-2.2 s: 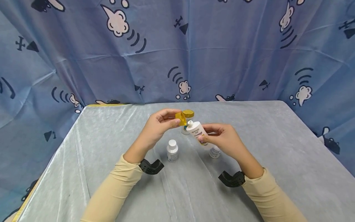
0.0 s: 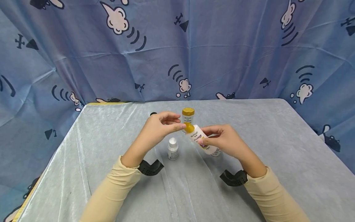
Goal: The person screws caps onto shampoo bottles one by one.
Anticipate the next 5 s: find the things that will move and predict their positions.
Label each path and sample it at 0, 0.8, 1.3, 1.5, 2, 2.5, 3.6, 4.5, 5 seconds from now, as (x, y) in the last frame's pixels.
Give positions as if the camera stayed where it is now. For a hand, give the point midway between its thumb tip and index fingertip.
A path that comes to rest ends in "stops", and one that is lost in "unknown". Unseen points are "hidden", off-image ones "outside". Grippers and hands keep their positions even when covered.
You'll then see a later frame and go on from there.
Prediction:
white shampoo bottle with purple label: (202, 140) (201, 141) (201, 141) (201, 142) (201, 140) (200, 141) (199, 148) (197, 132) (196, 139)
yellow bottle cap: (189, 128) (188, 130) (188, 129) (187, 130) (188, 127) (189, 127) (188, 131) (189, 120) (189, 122)
right hand: (203, 137) (202, 138) (202, 138) (202, 139) (201, 136) (202, 137) (200, 144) (200, 133) (200, 136)

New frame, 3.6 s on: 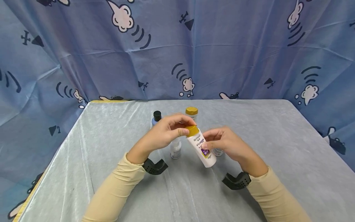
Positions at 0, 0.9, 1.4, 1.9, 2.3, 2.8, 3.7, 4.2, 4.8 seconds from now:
white shampoo bottle with purple label: (202, 148) (200, 132) (200, 139) (201, 134) (202, 138) (201, 140) (216, 116) (226, 111) (226, 117)
yellow bottle cap: (192, 131) (193, 119) (193, 122) (194, 120) (195, 122) (196, 124) (216, 98) (227, 95) (228, 104)
left hand: (198, 129) (199, 121) (199, 123) (201, 121) (200, 123) (200, 124) (219, 110) (230, 105) (229, 111)
right hand: (204, 143) (204, 133) (204, 136) (204, 134) (205, 136) (205, 138) (221, 111) (231, 106) (233, 113)

